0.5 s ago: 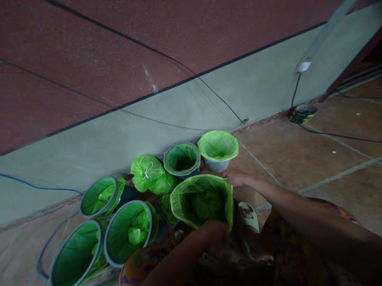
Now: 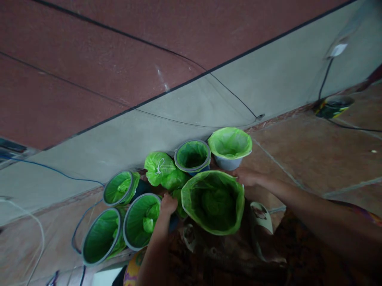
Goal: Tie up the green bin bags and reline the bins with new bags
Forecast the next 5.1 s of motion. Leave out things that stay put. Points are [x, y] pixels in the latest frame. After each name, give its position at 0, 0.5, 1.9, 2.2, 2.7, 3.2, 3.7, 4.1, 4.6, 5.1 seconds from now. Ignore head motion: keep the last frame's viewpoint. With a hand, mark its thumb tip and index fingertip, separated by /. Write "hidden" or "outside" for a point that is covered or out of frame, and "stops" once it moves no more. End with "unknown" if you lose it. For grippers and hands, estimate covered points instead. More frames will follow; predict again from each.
filled green drawstring bin bag: [213, 198] [213, 197] [215, 203] [216, 205] [219, 208] [217, 205] [216, 207] [214, 204] stops

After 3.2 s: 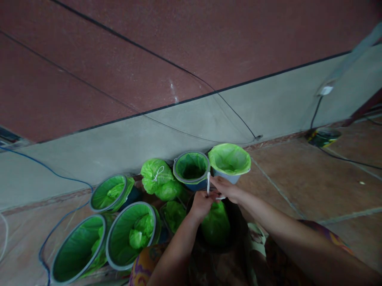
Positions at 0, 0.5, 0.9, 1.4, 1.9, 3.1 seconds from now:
left hand: [216, 195]/[219, 200] [209, 201]/[218, 200] [206, 192]/[210, 187] [201, 192]/[201, 195] [202, 193]/[203, 199] [210, 195]/[208, 197]

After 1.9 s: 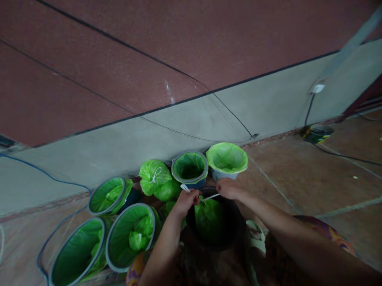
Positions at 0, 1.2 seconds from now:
left hand: [200, 192]/[201, 198] [208, 194]/[206, 195]

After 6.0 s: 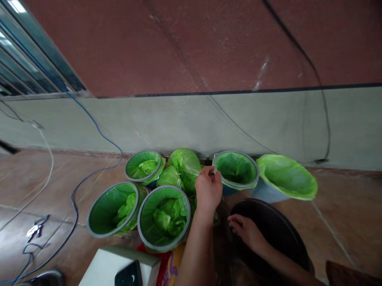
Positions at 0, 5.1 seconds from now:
left hand: [218, 173]/[217, 168] [203, 215]/[208, 211]
right hand: [230, 222]/[226, 222] [303, 208]/[291, 203]

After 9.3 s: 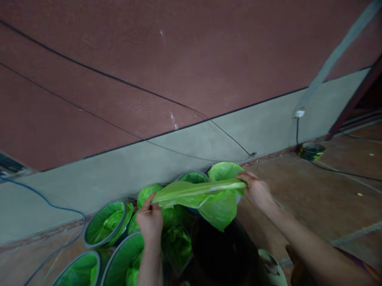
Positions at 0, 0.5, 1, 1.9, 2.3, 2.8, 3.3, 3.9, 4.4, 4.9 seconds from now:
empty flat green bin bag: [206, 199] [201, 196] [198, 200] [202, 202] [206, 195] [198, 241] outside outside outside outside
left hand: [155, 205]/[154, 195] [144, 203]/[142, 196] [138, 207]/[138, 199] [146, 201]/[143, 192] [123, 214]/[115, 203] [139, 240]/[152, 233] unknown
right hand: [248, 189]/[235, 180] [247, 175]/[245, 172] [242, 192]/[234, 190] [255, 177]/[248, 170] [312, 197]/[308, 180] outside outside [211, 259]/[206, 266] [242, 230]/[230, 202] [259, 222]/[250, 213]

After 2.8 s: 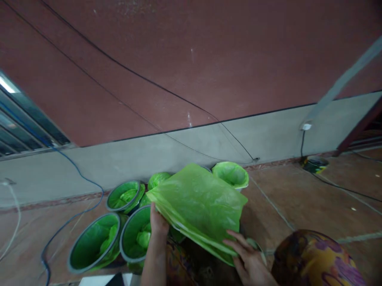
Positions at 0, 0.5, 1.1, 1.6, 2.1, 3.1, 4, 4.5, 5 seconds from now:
empty flat green bin bag: [200, 208] [204, 242] [183, 272] [199, 254] [203, 232] [194, 263] [190, 268] [198, 243] [202, 225]
right hand: [237, 258]/[222, 243] outside [207, 222]/[203, 227] [233, 198]/[228, 184] [247, 198]/[241, 193] [230, 215]/[229, 217] [234, 258]/[230, 254] [251, 229]/[251, 226] [237, 237]/[229, 233]

